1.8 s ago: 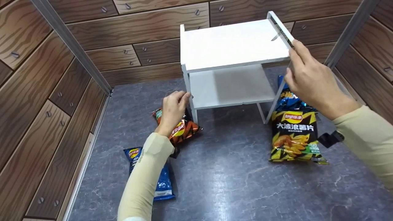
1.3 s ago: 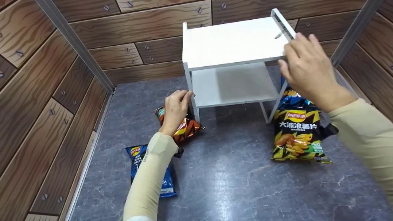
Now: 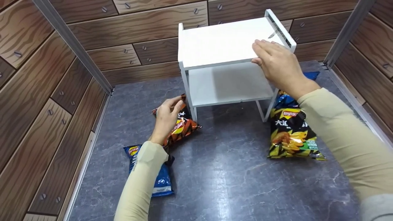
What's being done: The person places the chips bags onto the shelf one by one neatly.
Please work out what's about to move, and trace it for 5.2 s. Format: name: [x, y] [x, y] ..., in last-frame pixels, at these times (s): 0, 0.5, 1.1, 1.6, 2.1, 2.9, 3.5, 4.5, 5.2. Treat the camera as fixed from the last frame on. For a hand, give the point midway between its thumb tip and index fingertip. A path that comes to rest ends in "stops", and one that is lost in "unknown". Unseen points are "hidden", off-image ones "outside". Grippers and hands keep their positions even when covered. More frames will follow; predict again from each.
orange and black chips bag: [176, 122] [176, 118] [174, 115] [165, 113] [164, 114] [166, 115] [164, 112] [169, 113] [168, 112]
left hand: [189, 103] [194, 123] [190, 120] [179, 118] [176, 118] [191, 113] [183, 120] [183, 124] [178, 119]

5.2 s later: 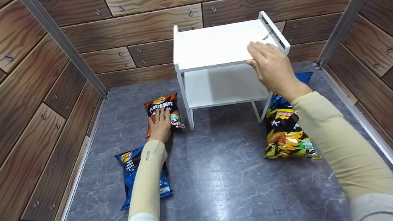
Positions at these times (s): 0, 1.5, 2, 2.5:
orange and black chips bag: [164, 114] [145, 61] [148, 33] [187, 19]
left hand: [175, 121] [146, 77] [147, 50] [181, 31]

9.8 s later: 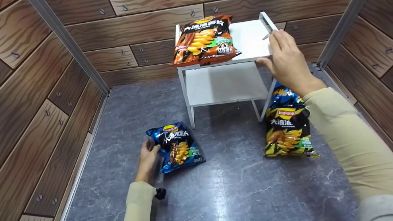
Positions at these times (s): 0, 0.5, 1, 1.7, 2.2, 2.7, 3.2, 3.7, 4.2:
blue and black chips bag: [176, 147] [176, 146] [174, 145] [172, 144] [166, 141] [156, 124] [146, 102] [137, 66] [153, 28]
left hand: [161, 143] [187, 136] [195, 150] [190, 154] [181, 146] [165, 131] [158, 113] [152, 81] [170, 46]

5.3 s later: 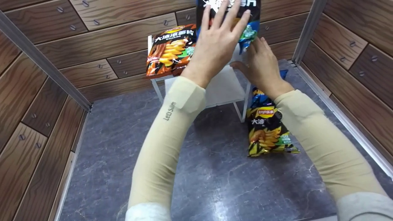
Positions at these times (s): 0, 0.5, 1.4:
blue and black chips bag: [228, 17] [235, 28] [228, 35]
left hand: [247, 26] [257, 36] [245, 49]

